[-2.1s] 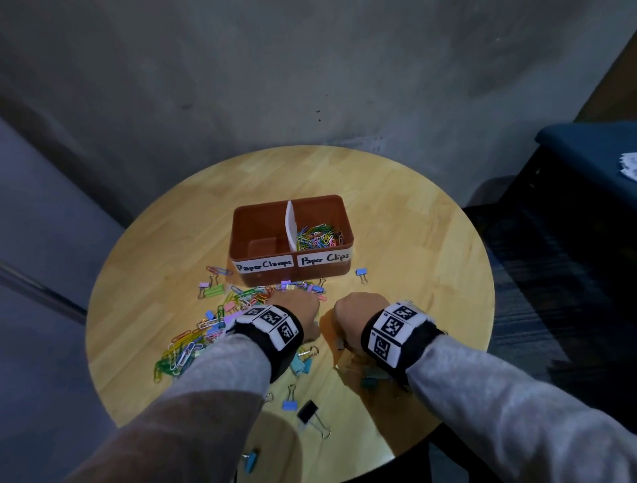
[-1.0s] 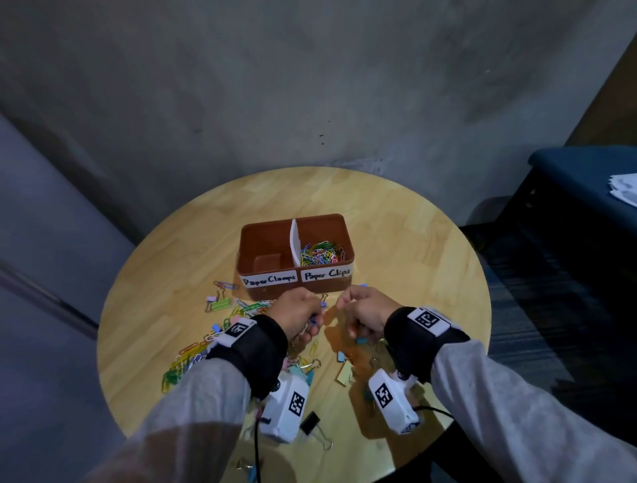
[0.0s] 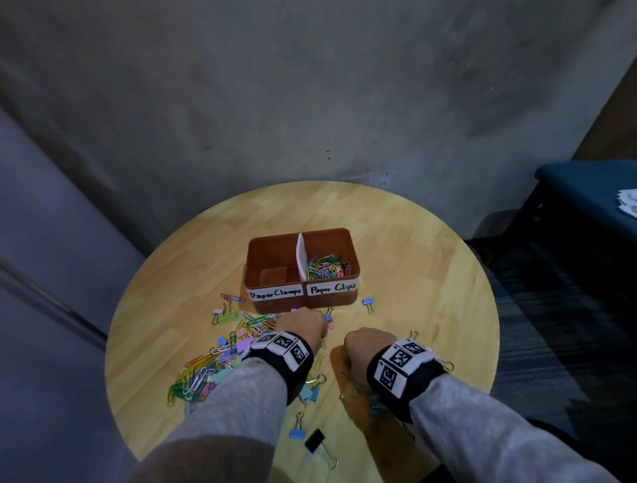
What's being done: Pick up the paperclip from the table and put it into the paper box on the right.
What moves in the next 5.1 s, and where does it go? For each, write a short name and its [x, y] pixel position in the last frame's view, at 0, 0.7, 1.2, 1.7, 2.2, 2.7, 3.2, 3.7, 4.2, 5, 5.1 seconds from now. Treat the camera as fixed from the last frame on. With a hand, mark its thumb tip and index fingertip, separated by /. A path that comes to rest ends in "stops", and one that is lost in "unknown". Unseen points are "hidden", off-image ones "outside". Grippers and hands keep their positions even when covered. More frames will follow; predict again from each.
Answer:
left hand: [313, 332]/[317, 331] [319, 345]/[313, 335] [331, 327]/[324, 336] [331, 321]/[330, 339] [324, 313]/[328, 321] [352, 344]/[350, 348] [315, 328]/[324, 332] [323, 322]/[333, 323] [315, 297]/[312, 312] [250, 366]/[243, 358] [247, 365]/[253, 359]
right hand: [356, 363]/[360, 359] [353, 357]/[348, 353] [355, 354]/[351, 351] [358, 347]/[354, 344] [358, 357]/[363, 352] [390, 347]/[399, 340] [421, 334]/[421, 338] [405, 328]/[411, 334] [372, 332]/[371, 337] [329, 361]/[328, 357] [327, 360]/[331, 361]

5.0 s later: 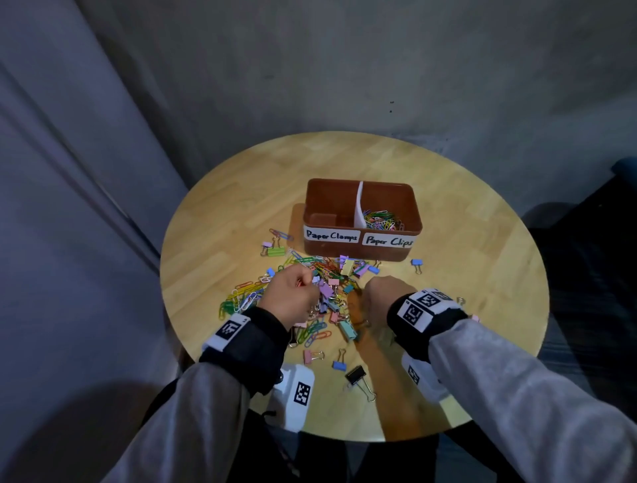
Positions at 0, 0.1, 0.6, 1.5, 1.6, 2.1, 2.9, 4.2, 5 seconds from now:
bunch of mostly green paperclips: hidden hidden hidden hidden hidden [350, 254] [373, 205] hidden hidden
small bunch of colored paperclips: hidden hidden hidden hidden hidden [379, 238] [423, 205] hidden hidden
left hand: [306, 297]/[304, 287] [303, 295]/[313, 290] [297, 319]/[297, 322] [314, 324]/[310, 328] [318, 315]/[310, 322] [352, 225]/[352, 252] [374, 192]/[387, 195] [343, 261]/[350, 259] [366, 284]/[376, 283]
right hand: [375, 309]/[373, 306] [374, 307]/[377, 309] [353, 296]/[342, 300] [331, 321]/[325, 319] [335, 315]/[327, 312] [361, 241]/[369, 247] [413, 193]/[416, 196] [394, 272]/[391, 275] [381, 265]/[394, 270]

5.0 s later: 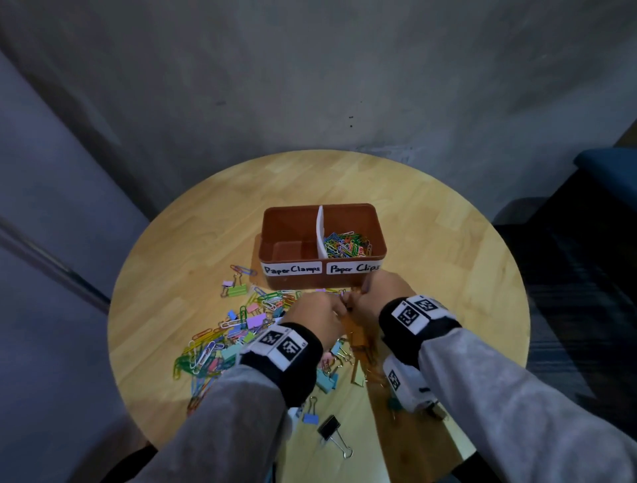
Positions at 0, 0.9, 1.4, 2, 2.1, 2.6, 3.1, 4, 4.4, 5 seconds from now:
bunch of blue and green paperclips: hidden hidden hidden hidden hidden hidden [437, 310] hidden hidden [394, 320]
purple binder clip: [333, 304] [333, 304] [341, 321] [383, 323] stops
left hand: [333, 318]/[345, 315] [321, 303]/[334, 291] [319, 305]/[331, 289] [330, 307]/[333, 303] [328, 303]/[330, 305] [340, 322]/[340, 311] [339, 301]/[346, 306] [313, 322]/[322, 314] [324, 319]/[327, 315] [308, 281]/[304, 292]
right hand: [349, 294]/[363, 299] [402, 307]/[396, 305] [365, 319]/[346, 309] [380, 302]/[384, 290] [371, 305]/[381, 297] [381, 294]/[382, 300] [430, 296]/[415, 291] [366, 344]/[368, 335] [371, 345]/[371, 340] [384, 308]/[380, 308]

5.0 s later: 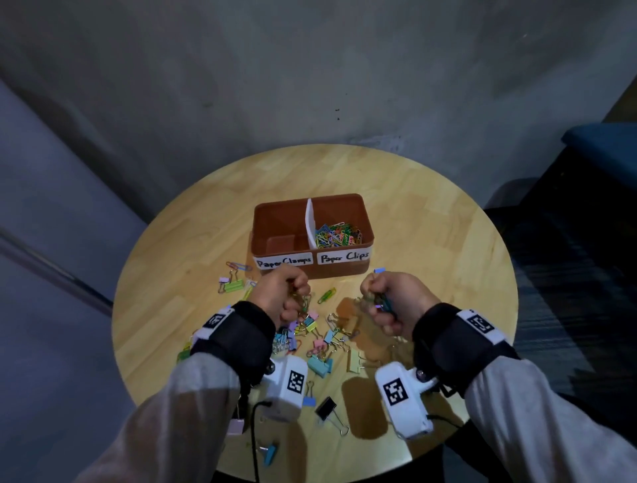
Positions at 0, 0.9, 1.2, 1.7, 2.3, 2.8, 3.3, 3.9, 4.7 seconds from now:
bunch of yellow and green paperclips: [296, 293] [292, 299] [299, 296] hidden hidden [325, 245] [326, 222] hidden hidden
bunch of blue and green paperclips: [382, 303] hidden hidden hidden hidden hidden [373, 220] hidden hidden
left hand: [299, 271]/[295, 282] [305, 274]/[304, 286] [312, 275]/[315, 286] [323, 296]/[318, 291] [336, 277]/[329, 289] [324, 239]/[326, 250] [317, 214]/[335, 214] [324, 213]/[331, 219] [321, 368]/[311, 350]
right hand: [372, 292]/[367, 292] [347, 323]/[346, 313] [353, 326]/[357, 307] [377, 306]/[381, 285] [365, 330]/[364, 328] [355, 278]/[352, 291] [364, 207]/[359, 207] [345, 247]/[343, 245] [362, 316]/[356, 317]

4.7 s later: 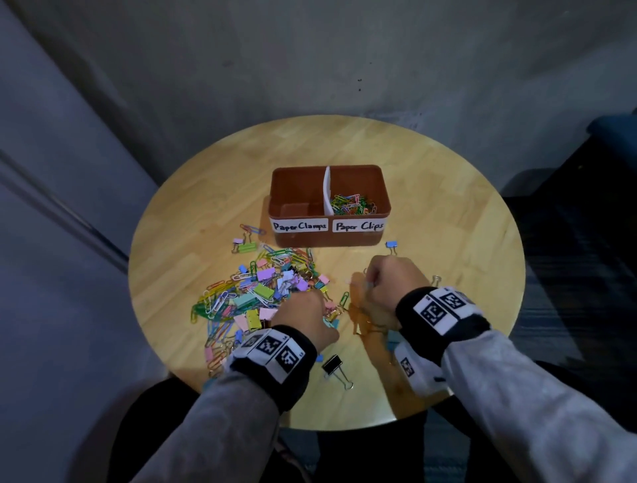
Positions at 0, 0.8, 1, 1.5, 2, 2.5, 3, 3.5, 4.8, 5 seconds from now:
left hand: [330, 329]/[321, 312] [303, 308]/[318, 309] [289, 303]/[307, 306] [323, 312]/[327, 316] [321, 322]/[324, 322] [296, 310]/[304, 319] [330, 350]/[314, 336] [334, 311]/[322, 296] [317, 318]/[319, 319] [337, 328]/[331, 320]
right hand: [373, 284]/[367, 285] [359, 288]/[339, 289] [356, 293]/[341, 297] [366, 294]/[366, 293] [366, 288]/[355, 287] [363, 274]/[346, 280] [332, 308]/[332, 299] [352, 296]/[350, 292] [347, 288]/[353, 294] [377, 266]/[376, 269]

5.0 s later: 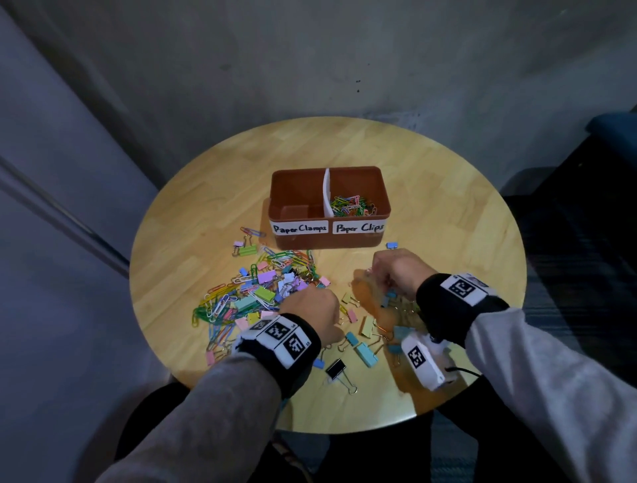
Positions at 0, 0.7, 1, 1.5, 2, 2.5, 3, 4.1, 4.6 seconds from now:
left hand: [338, 330]/[333, 323] [321, 324]/[327, 331] [319, 320]/[324, 324] [287, 288]/[293, 296] [308, 318]/[285, 313] [293, 314]/[285, 312] [288, 283]/[291, 290] [263, 268]/[268, 280] [270, 258]/[286, 245]
right hand: [377, 268]/[376, 271] [378, 258]/[381, 265] [343, 275]/[343, 281] [351, 293]/[343, 288] [341, 288]/[346, 289] [372, 251]/[368, 261] [353, 268]/[356, 269] [335, 261]/[321, 253] [303, 264]/[315, 261]

